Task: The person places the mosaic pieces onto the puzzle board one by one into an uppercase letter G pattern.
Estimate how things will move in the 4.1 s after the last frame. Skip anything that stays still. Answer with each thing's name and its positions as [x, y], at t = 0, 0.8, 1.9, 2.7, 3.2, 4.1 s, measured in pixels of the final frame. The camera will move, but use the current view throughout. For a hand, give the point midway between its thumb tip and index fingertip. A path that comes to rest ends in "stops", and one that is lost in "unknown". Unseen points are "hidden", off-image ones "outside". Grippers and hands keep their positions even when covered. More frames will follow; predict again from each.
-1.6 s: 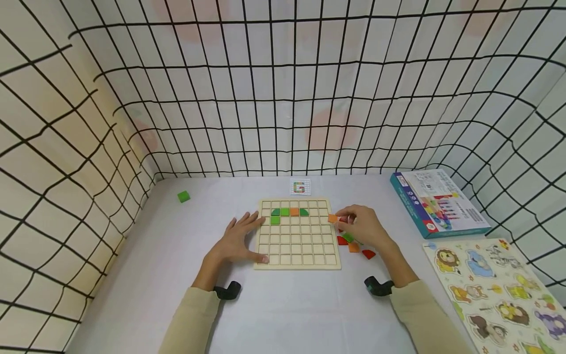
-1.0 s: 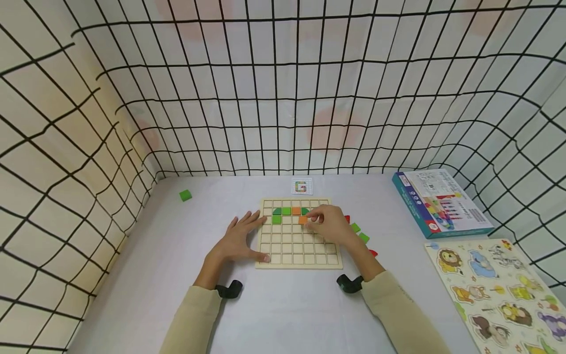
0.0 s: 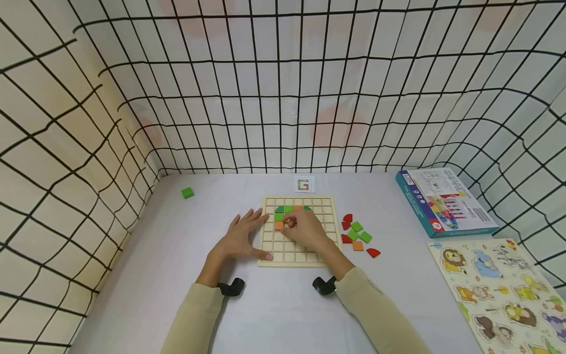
right hand: [285, 226] [288, 226] [348, 218] [365, 222] [367, 223] [360, 218]

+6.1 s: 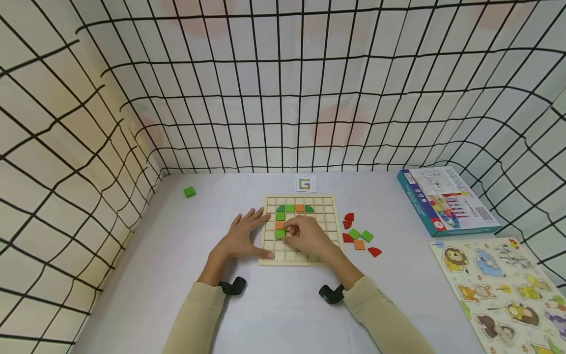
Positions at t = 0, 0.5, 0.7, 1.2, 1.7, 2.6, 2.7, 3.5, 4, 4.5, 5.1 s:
red quarter-circle tile: [347, 224] [347, 224] [347, 224] [347, 224] [347, 224] [347, 224] [347, 224] [348, 224] [345, 221] [327, 224] [298, 234]
right hand: [287, 234] [285, 235] [285, 235] [297, 231] [328, 226] [350, 224] [349, 225] [353, 225] [350, 225] [331, 226] [302, 238]

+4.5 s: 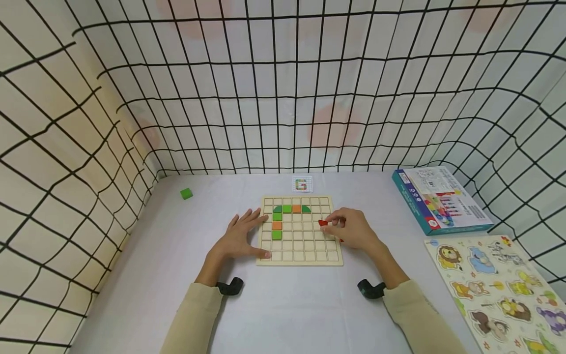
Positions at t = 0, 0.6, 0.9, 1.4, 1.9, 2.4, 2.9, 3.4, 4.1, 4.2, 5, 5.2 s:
red quarter-circle tile: [323, 223] [294, 233] [284, 239] [277, 242] stops
light green square tile: [365, 235] [365, 235] [365, 235] [365, 235] [365, 235] [365, 235] [365, 235] [365, 235] [366, 235] [366, 235] [362, 226] [354, 224]
right hand: [328, 226] [299, 238] [288, 242] [282, 246] [282, 246] [288, 241] [322, 232] [355, 229] [369, 236] [370, 236] [367, 227] [358, 225]

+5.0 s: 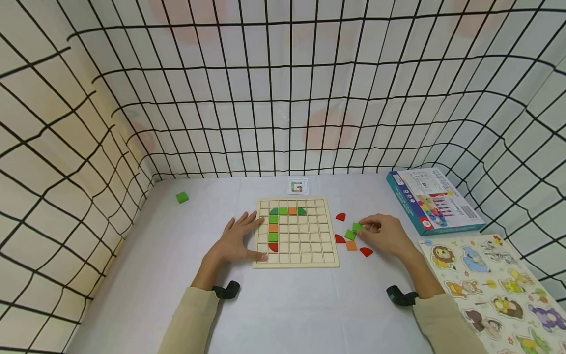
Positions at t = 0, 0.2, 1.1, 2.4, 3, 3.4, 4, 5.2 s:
light green square tile: [357, 227] [349, 225] [313, 232] [284, 247] stops
right hand: [362, 228] [354, 226] [316, 235] [288, 248] [304, 239] [327, 237] [350, 241] [360, 245]

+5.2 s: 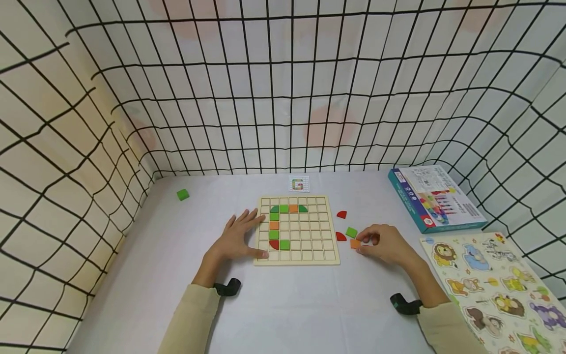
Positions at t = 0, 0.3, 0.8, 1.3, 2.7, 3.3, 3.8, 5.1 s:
orange square tile: [356, 244] [354, 240] [341, 237] [323, 238] [296, 244] stops
right hand: [361, 243] [359, 241] [346, 239] [326, 240] [300, 246] [306, 240] [327, 232] [343, 237]

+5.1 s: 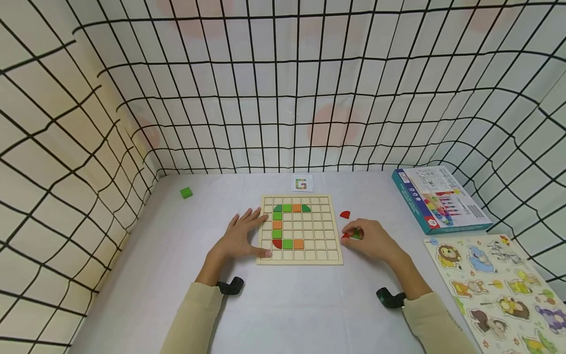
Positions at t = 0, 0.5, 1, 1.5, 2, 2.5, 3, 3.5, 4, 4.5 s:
red quarter-circle tile: [345, 237] [344, 240] [345, 242] [345, 243] [344, 237] [335, 235] [323, 236] [314, 238] [309, 243] [309, 243]
right hand: [346, 237] [348, 241] [348, 242] [348, 244] [345, 239] [337, 237] [325, 238] [315, 240] [311, 244] [312, 244]

